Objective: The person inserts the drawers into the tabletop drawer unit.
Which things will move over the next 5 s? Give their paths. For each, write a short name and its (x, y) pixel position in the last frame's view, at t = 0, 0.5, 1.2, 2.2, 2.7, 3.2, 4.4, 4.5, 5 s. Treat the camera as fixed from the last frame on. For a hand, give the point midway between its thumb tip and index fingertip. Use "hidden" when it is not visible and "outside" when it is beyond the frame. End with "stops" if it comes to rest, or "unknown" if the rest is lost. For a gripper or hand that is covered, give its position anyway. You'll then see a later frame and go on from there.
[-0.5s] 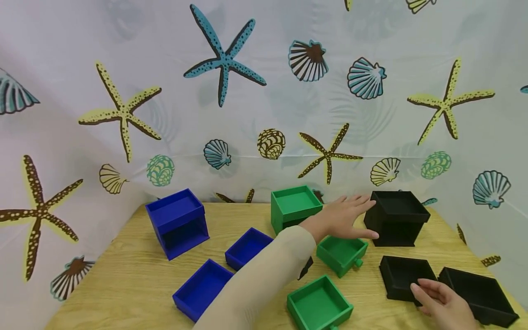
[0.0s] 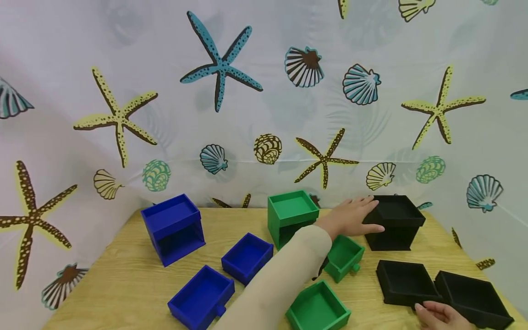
small black drawer: (407, 282) (407, 282) (408, 280) (407, 285) (413, 264) (411, 258) (400, 259) stops

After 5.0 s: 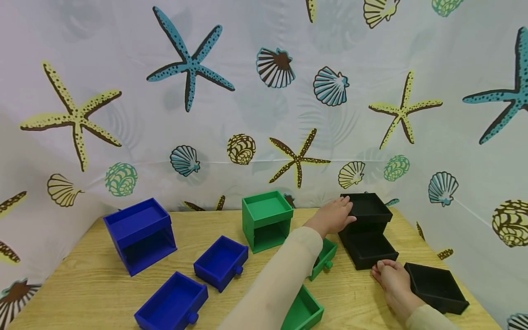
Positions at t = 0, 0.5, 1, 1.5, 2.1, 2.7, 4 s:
small black drawer: (370, 249) (370, 247) (367, 244) (366, 243) (363, 240) stops
right hand: (352, 252) (350, 250) (347, 247) (348, 242) (344, 236) (342, 233) (355, 240)

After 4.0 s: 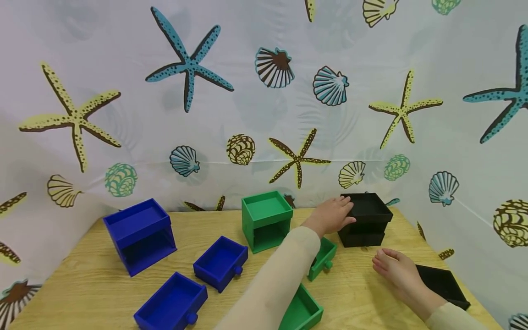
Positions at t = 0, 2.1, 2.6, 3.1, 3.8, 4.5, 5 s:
large black drawer: (439, 285) hidden hidden (427, 280) (406, 259) (387, 245) (382, 243)

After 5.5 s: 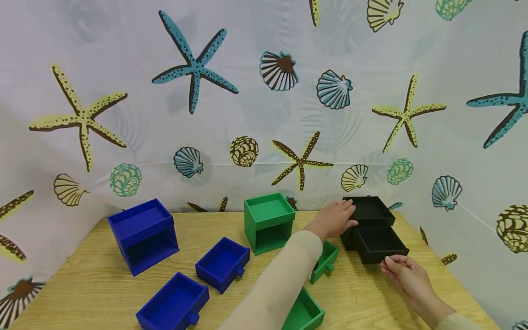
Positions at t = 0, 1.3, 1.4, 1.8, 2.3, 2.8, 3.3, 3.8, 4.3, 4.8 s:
large black drawer: (380, 243) (379, 241) (379, 240) (377, 238) (375, 234) (374, 232) (372, 230) stops
right hand: (358, 250) (357, 246) (356, 245) (355, 242) (353, 238) (351, 234) (348, 229) stops

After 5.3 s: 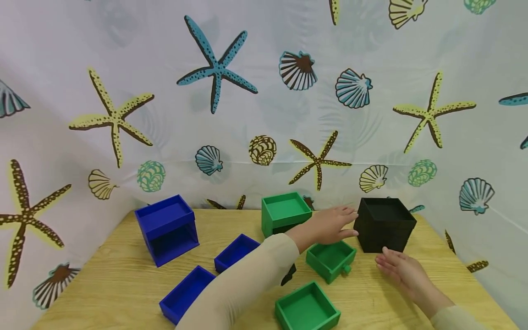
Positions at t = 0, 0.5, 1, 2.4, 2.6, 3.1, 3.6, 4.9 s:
small green drawer: (331, 258) (331, 258) (331, 258) (327, 260) (326, 261) (323, 257) (311, 253) (294, 255)
left hand: (335, 218) (303, 212) (271, 207) (258, 206) unknown
right hand: (357, 241) (341, 248) (332, 254) (319, 260) (318, 259) (314, 254) (304, 252) (289, 251)

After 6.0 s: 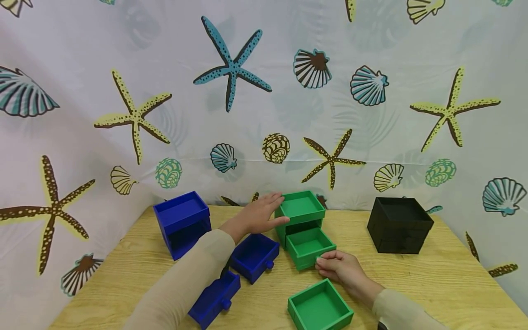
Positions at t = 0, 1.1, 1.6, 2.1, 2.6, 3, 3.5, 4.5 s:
small green drawer: (310, 247) (307, 242) (304, 240) (303, 238) stops
right hand: (299, 249) (294, 245) (291, 240) (290, 237) (290, 236) (289, 234) (289, 234) (306, 237)

